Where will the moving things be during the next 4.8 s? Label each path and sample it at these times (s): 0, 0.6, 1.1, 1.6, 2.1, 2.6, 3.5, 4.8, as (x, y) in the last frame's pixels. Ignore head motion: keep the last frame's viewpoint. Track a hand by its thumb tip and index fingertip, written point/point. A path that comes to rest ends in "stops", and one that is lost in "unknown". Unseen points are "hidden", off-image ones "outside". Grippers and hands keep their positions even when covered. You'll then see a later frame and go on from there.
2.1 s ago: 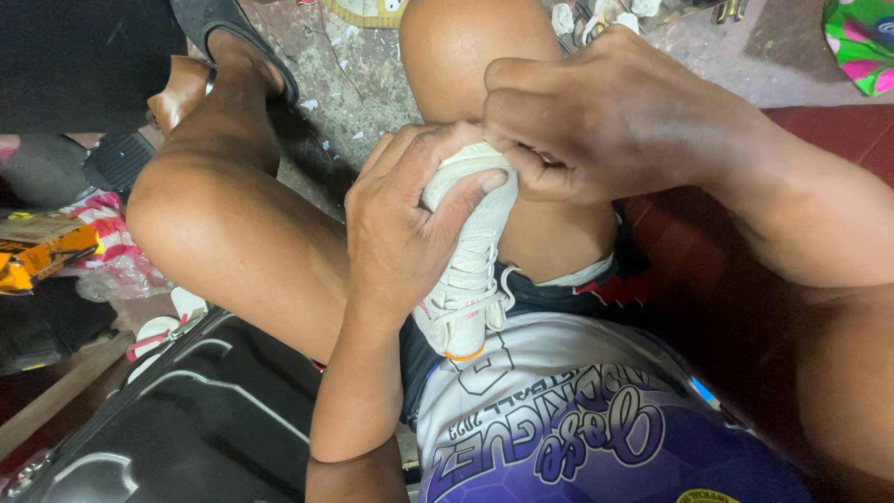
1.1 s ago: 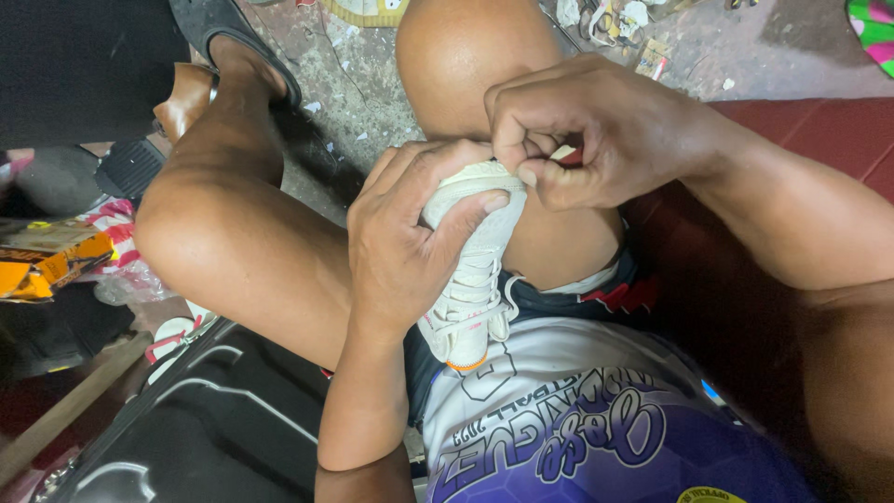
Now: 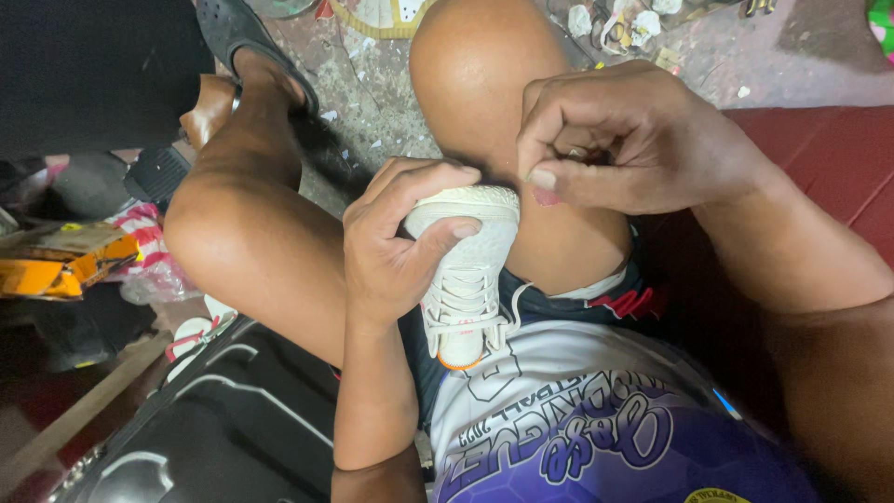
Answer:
white sneaker: (465, 272) (451, 275) (447, 261) (447, 251) (430, 256) (416, 273) (427, 264) (427, 266)
small piece of red sandpaper: (549, 196) (557, 179) (573, 158) (566, 173) hidden hidden hidden (555, 164)
left hand: (482, 220)/(462, 175) (480, 233)/(461, 173) (506, 215)/(496, 153) (509, 192)/(493, 136) (508, 191)/(484, 138) (489, 191)/(472, 144) (500, 189)/(476, 134) (501, 196)/(474, 145)
right hand: (526, 183)/(536, 179) (540, 162)/(538, 168) (564, 132)/(558, 129) (544, 143)/(538, 147) (503, 179)/(525, 162) (497, 191)/(484, 164) (491, 180)/(524, 168) (521, 172)/(518, 163)

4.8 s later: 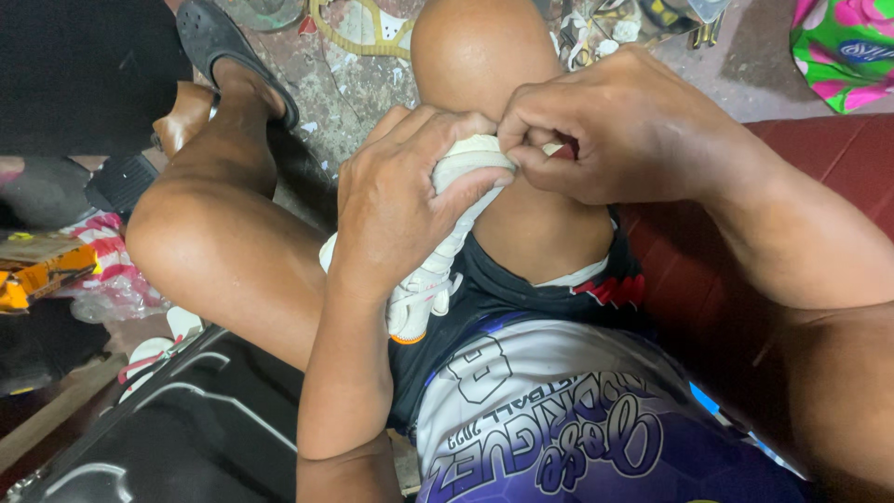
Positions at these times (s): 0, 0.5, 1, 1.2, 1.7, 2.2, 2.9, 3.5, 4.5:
white sneaker: (436, 249) (433, 251) (430, 254) (433, 255) (443, 242) (457, 223) (432, 232) (410, 258) (422, 247)
small piece of red sandpaper: (559, 147) (550, 152) (541, 157) (547, 160) (563, 155) (534, 161) hidden hidden hidden
left hand: (507, 179)/(482, 127) (504, 176)/(481, 121) (501, 181)/(484, 125) (502, 181)/(485, 128) (512, 182)/(487, 130) (515, 192)/(492, 132) (483, 178)/(474, 131) (472, 190)/(462, 132) (481, 184)/(471, 132)
right hand: (525, 155)/(523, 146) (501, 163)/(529, 147) (506, 159)/(522, 145) (513, 162)/(521, 152) (552, 114)/(560, 137) (525, 136)/(524, 139) (511, 163)/(537, 157) (489, 182)/(480, 154) (500, 188)/(496, 141)

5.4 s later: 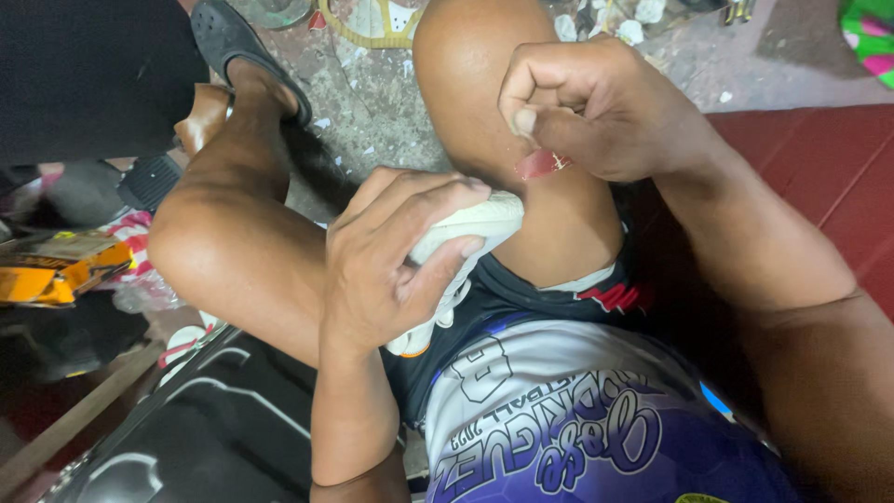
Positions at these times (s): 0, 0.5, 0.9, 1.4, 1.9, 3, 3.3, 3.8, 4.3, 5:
white sneaker: (450, 265) (456, 262) (410, 289) (410, 273) (419, 247) (428, 239) (424, 239) (418, 245) stops
small piece of red sandpaper: (539, 163) (558, 167) (524, 203) (540, 205) (551, 162) (516, 125) (490, 188) (475, 202) (453, 215) (459, 212)
left hand: (480, 239)/(471, 189) (469, 262)/(459, 214) (404, 285)/(383, 234) (440, 281)/(397, 222) (445, 230)/(418, 177) (464, 225)/(443, 180) (462, 228)/(441, 183) (464, 229)/(440, 184) (466, 230)/(441, 181) (470, 230)/(446, 179)
right hand: (528, 122)/(526, 131) (532, 126)/(523, 123) (499, 171)/(483, 167) (488, 254)/(451, 202) (503, 209)/(470, 157) (549, 114)/(520, 116) (507, 196)/(497, 182) (493, 209)/(487, 190) (459, 222)/(456, 208) (458, 217)/(465, 201)

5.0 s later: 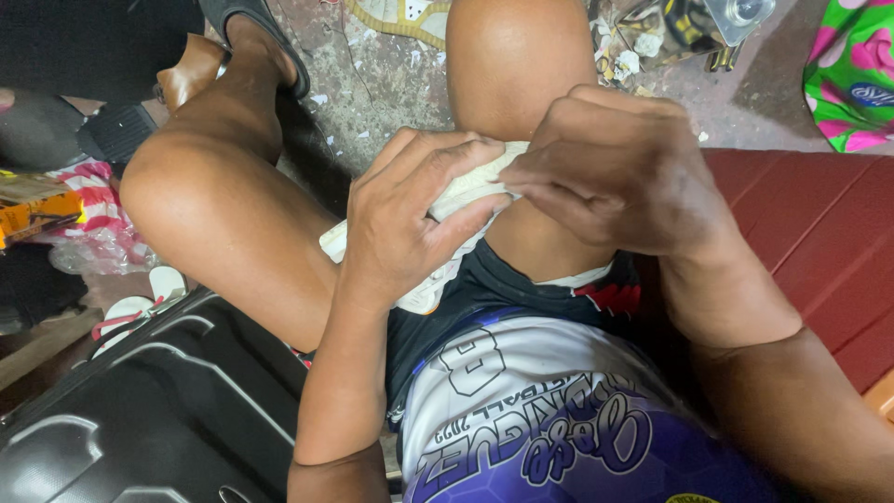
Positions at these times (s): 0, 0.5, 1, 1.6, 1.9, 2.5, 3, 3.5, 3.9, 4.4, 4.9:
white sneaker: (447, 212) (449, 211) (449, 211) (462, 206) (455, 208) (437, 217) (434, 223) (432, 224) (432, 224) (438, 220) (428, 223)
small piece of red sandpaper: (501, 182) (502, 181) (495, 182) (546, 164) (524, 173) (495, 177) (468, 193) (472, 192) (461, 194) (500, 183) (464, 192)
left hand: (503, 204)/(493, 146) (505, 205)/(494, 146) (506, 202)/(496, 143) (507, 201)/(494, 143) (506, 203)/(494, 141) (504, 213)/(490, 146) (502, 213)/(484, 145) (508, 214)/(484, 145) (499, 214)/(485, 142) (507, 216)/(494, 144) (489, 213)/(474, 144)
right hand: (497, 187)/(511, 170) (514, 188)/(509, 169) (502, 190)/(510, 173) (564, 182)/(564, 154) (531, 175)/(534, 159) (509, 191)/(511, 168) (488, 200)/(508, 169) (487, 205)/(502, 185) (488, 208)/(489, 184) (520, 200)/(518, 174) (484, 201)/(494, 187)

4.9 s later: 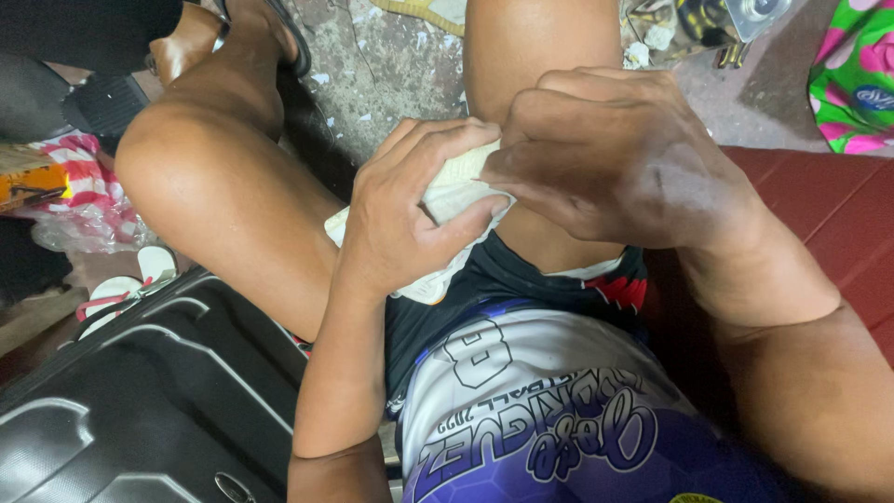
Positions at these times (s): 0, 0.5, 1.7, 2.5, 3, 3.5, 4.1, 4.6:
white sneaker: (440, 210) (423, 218) (436, 204) (701, 101) (702, 124) (478, 84) (439, 51) (419, 95)
small piece of red sandpaper: (481, 177) hidden (496, 170) (628, 97) (630, 54) outside hidden hidden
small crumpled white rag: hidden hidden hidden hidden (745, 34) (745, 34) (745, 34) outside
left hand: (501, 201)/(490, 129) (493, 200)/(480, 127) (500, 197)/(489, 126) (513, 176)/(499, 108) (477, 134)/(454, 60) (400, 80)/(383, 36) (386, 66)/(386, 57) (398, 122)/(391, 118)
right hand: (500, 188)/(512, 173) (507, 201)/(498, 184) (516, 175)/(534, 158) (558, 173)/(560, 95) (571, 99)/(570, 46) outside (521, 124)/(525, 119) (549, 65)/(559, 57)

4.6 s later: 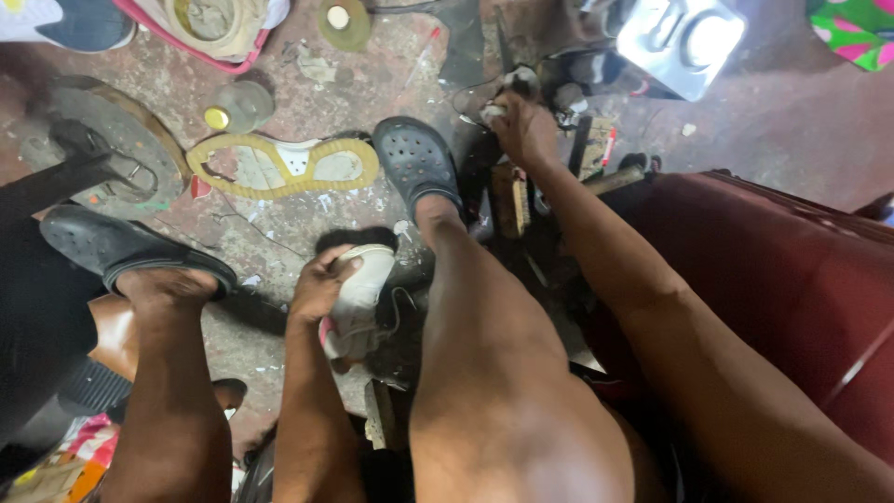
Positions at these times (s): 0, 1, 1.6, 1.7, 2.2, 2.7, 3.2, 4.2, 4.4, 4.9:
white sneaker: (358, 296) (317, 298) stops
small crumpled white rag: (493, 115) (454, 179) (431, 192) (425, 190) (401, 182) (402, 176) hidden hidden (390, 141) (419, 133)
clear glass bottle: (244, 108) (244, 108) (244, 108) (244, 108) (244, 108) (244, 108) (271, 123) (383, 130) stops
yellow bottle cap: (217, 119) (217, 119) (217, 119) (217, 119) (217, 119) (217, 119) (260, 135) (393, 142) (389, 145) (435, 118)
left hand: (363, 258)/(357, 246) (450, 170)/(444, 159) (441, 171)/(446, 172) (436, 171)/(440, 176) (421, 170)/(428, 171) (394, 182)/(389, 173) (307, 134)/(245, 94) (385, 157)/(375, 97) (384, 154)/(378, 97) (391, 151)/(365, 89)
right hand: (486, 110)/(494, 92) (480, 156)/(478, 158) (459, 185)/(455, 170) (457, 187)/(453, 175) (440, 181)/(441, 167) (428, 172)/(424, 169) (384, 180)/(376, 172) (388, 160)/(408, 130) (384, 164)/(413, 147) (460, 109)/(487, 124)

